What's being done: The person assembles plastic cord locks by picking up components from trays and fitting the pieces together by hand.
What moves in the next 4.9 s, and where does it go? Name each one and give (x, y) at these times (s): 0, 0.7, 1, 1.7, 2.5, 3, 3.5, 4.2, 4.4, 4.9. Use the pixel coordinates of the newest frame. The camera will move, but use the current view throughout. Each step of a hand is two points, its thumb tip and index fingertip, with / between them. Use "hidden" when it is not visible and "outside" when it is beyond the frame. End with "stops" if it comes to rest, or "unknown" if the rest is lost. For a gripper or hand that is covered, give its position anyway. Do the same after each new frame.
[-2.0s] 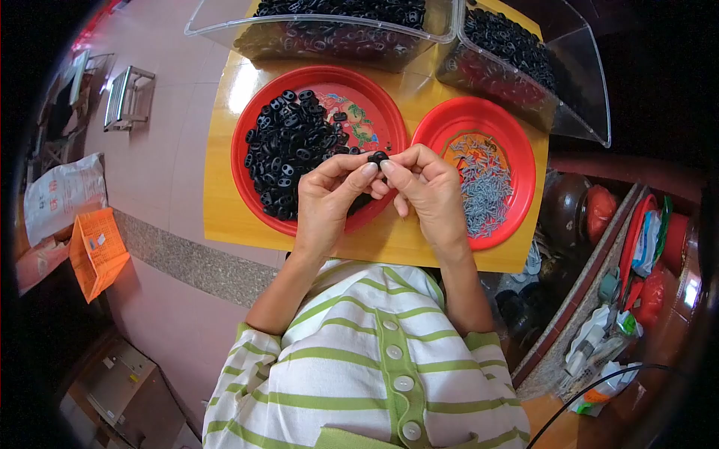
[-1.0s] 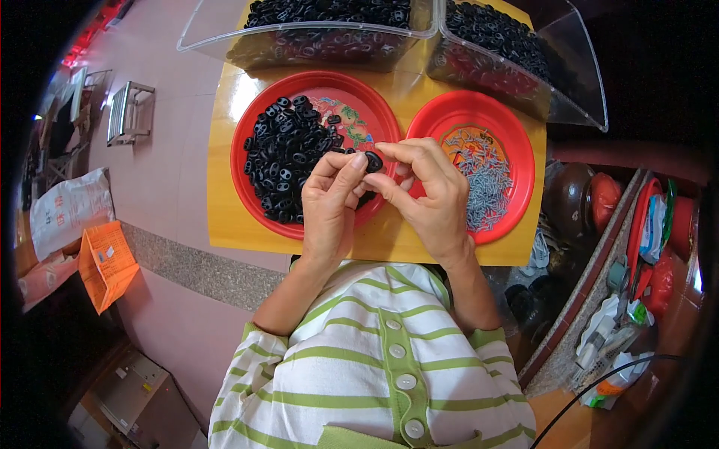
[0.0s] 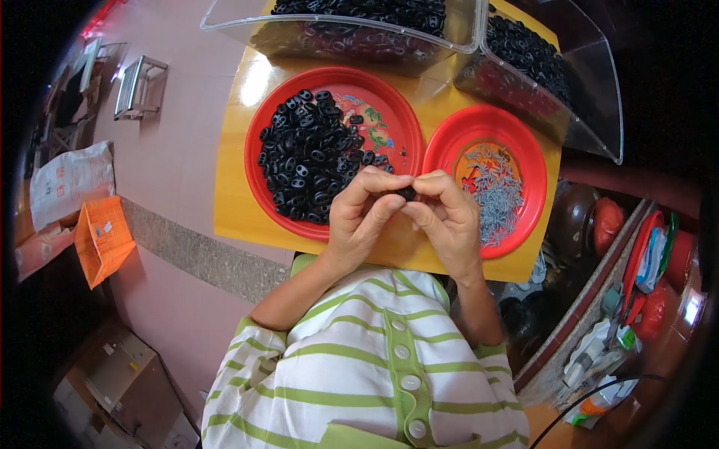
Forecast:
black plastic cord lock: (406, 193) (505, 108) hidden hidden hidden hidden hidden hidden hidden hidden
small black cord lock plunger: hidden hidden (359, 119) (392, 169) (401, 191) (396, 184) (396, 184) (398, 187) (394, 183) (391, 189)
small metal spring: hidden hidden hidden hidden (429, 195) (409, 187) (407, 187) (404, 189) hidden hidden
left hand: (398, 197)/(404, 179) (362, 153)/(361, 127) (349, 123)/(350, 110) (390, 173)/(386, 170) (394, 194)/(402, 178) (389, 188)/(394, 180) (385, 186)/(391, 182) (393, 194)/(397, 187) (386, 186)/(392, 182) (385, 196)/(392, 190)
right hand: (403, 207)/(414, 187) (507, 120)/(515, 108) (576, 91)/(585, 79) (451, 168)/(456, 161) (438, 200)/(437, 194) (419, 193)/(417, 185) (418, 190)/(417, 186) (410, 195)/(410, 193) (413, 194)/(412, 186) (403, 193)/(410, 196)

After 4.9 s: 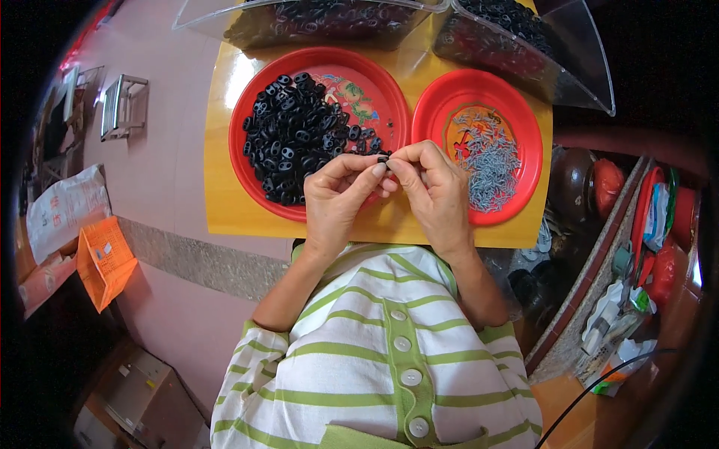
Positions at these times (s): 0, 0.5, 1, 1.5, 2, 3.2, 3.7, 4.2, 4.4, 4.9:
small black cord lock plunger: (382, 159) (352, 165) (353, 165) (349, 154) (370, 144) (378, 133) (376, 136) (377, 138) (377, 137) hidden
black oval cord lock housing: hidden hidden (361, 133) (371, 139) (397, 121) (393, 127) (387, 132) stops
left hand: (376, 167)/(383, 160) (344, 169)/(347, 163) (351, 172)/(348, 165) (344, 158)/(346, 152) (366, 147)/(369, 140) (369, 143)/(368, 139) (367, 143)/(369, 140) (366, 144)/(371, 141) (366, 145)/(370, 140) (372, 143)/(379, 144)
right hand: (394, 162)/(402, 164) (369, 137)/(378, 125) (364, 139)/(366, 125) (375, 144)/(375, 129) (399, 127)/(394, 112) (408, 134)/(403, 123) (401, 140)/(397, 123) (400, 141)/(394, 123) (400, 141)/(394, 123) (399, 147)/(396, 131)

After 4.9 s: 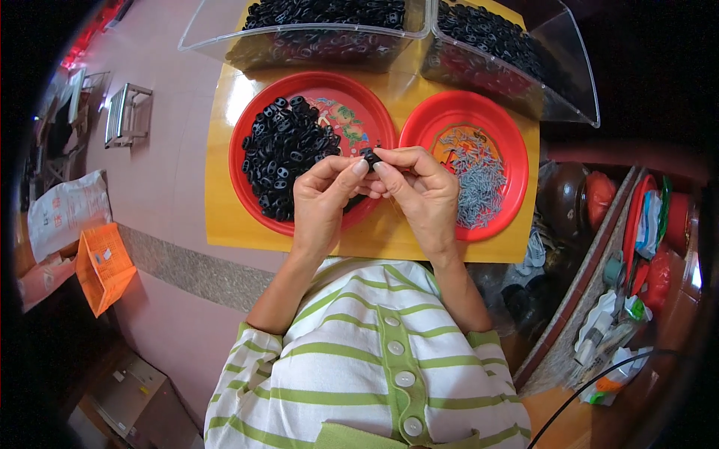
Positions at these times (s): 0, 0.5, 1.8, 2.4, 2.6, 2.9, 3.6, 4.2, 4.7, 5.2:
black oval cord lock housing: (371, 157) (370, 161) (366, 203) (486, 74) hidden hidden hidden hidden hidden hidden
left hand: (358, 164)/(365, 165) (349, 161)/(359, 166) (360, 211)/(359, 197) (374, 158)/(376, 138) (372, 159)/(377, 139) (372, 153)/(376, 144) (367, 155)/(364, 149) (252, 261)/(249, 261) (236, 242)/(239, 250) (343, 175)/(347, 162)
right hand: (383, 168)/(381, 153) (371, 179)/(380, 152) (365, 218)/(369, 199) (486, 85)/(496, 68) (541, 41)/(558, 19) (548, 88)/(569, 67) (490, 174)/(508, 152) (456, 175)/(460, 159) (456, 170)/(457, 157) (475, 185)/(476, 174)

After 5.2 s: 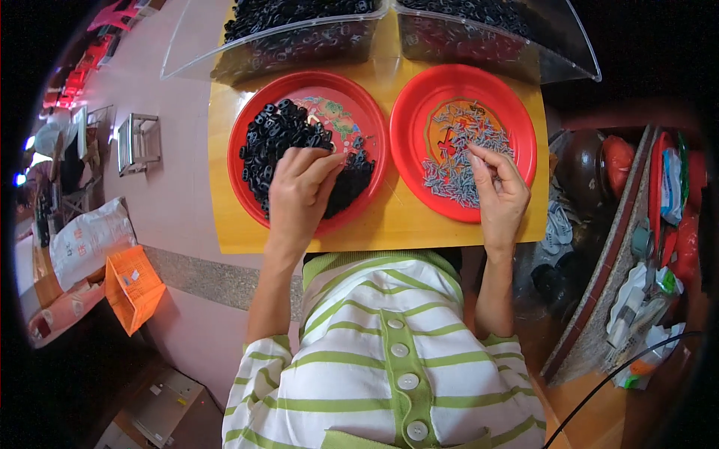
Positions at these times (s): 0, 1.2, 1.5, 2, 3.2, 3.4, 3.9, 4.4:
small black cord lock plunger: hidden (428, 224) (430, 224) (438, 219) (430, 237) (397, 230) (389, 230) (387, 223)
small metal spring: hidden hidden hidden hidden hidden (419, 210) (397, 228) (393, 222)
left hand: (335, 171)/(337, 157) (422, 225)/(427, 218) (424, 227)/(429, 221) (431, 225)/(436, 218) (421, 241)/(430, 235) (389, 236)/(404, 226) (379, 232)/(392, 227) (378, 227)/(389, 220)
right hand: (475, 162)/(474, 150) (472, 105)/(475, 101) (468, 106)/(473, 100) (497, 106)/(496, 99) (452, 223)/(454, 215) (431, 217)/(428, 205) (407, 229)/(402, 221) (404, 223)/(400, 216)

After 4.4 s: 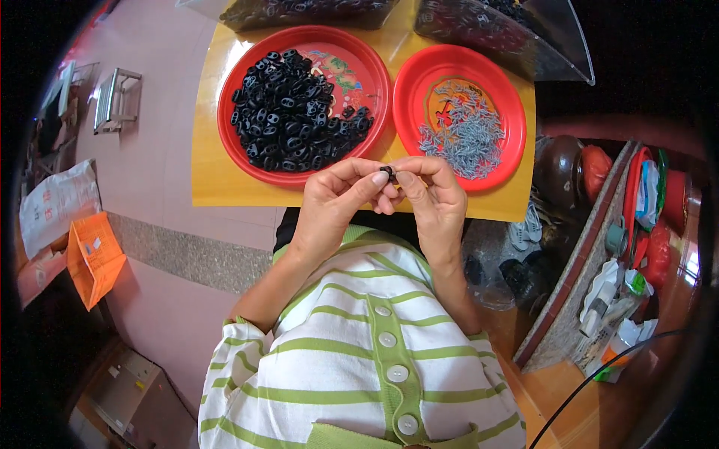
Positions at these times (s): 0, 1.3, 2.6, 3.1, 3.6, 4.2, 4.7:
small black cord lock plunger: (386, 173) (364, 182) (330, 157) (347, 152) (351, 150) (357, 143) hidden
left hand: (378, 175)/(388, 172) (361, 184)/(368, 184) (329, 164)/(337, 159) (342, 157)/(349, 152) (348, 155)/(354, 149) (351, 149)/(362, 138) (352, 140)/(364, 138)
right hand: (405, 173)/(401, 167) (381, 181)/(377, 176) (365, 139)/(356, 125) (371, 152)/(366, 136) (376, 152)/(371, 136) (379, 143)/(373, 133) (373, 149)/(376, 130)

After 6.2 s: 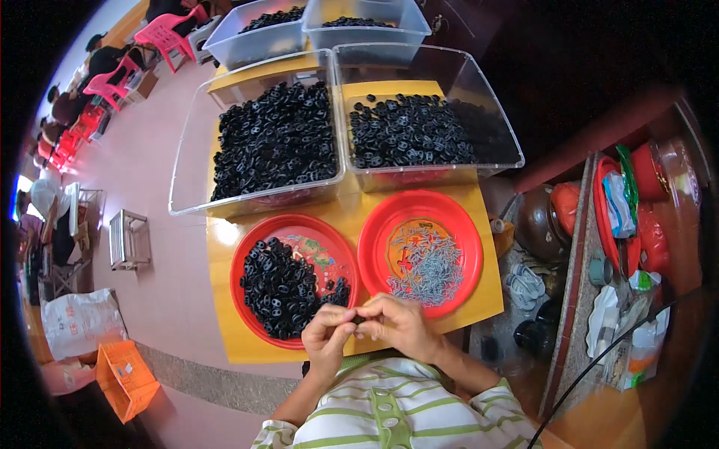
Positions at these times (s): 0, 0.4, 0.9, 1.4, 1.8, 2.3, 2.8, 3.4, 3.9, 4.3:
left hand: (350, 323)/(351, 314) (384, 329)/(389, 321) (402, 356)/(410, 347) (393, 359)/(398, 360) (388, 354)/(391, 350) (418, 386)/(419, 381) (419, 374)/(416, 372) (417, 375)/(417, 373) (422, 355)/(424, 350) (427, 344)/(432, 337)
right hand: (364, 327)/(361, 312) (468, 154)/(477, 129) (455, 321)/(452, 327) (401, 357)/(405, 352) (402, 391)/(397, 394) (428, 369)/(422, 373) (429, 361)/(423, 364) (419, 363)/(416, 361) (418, 348)/(416, 347) (402, 351)/(402, 349)

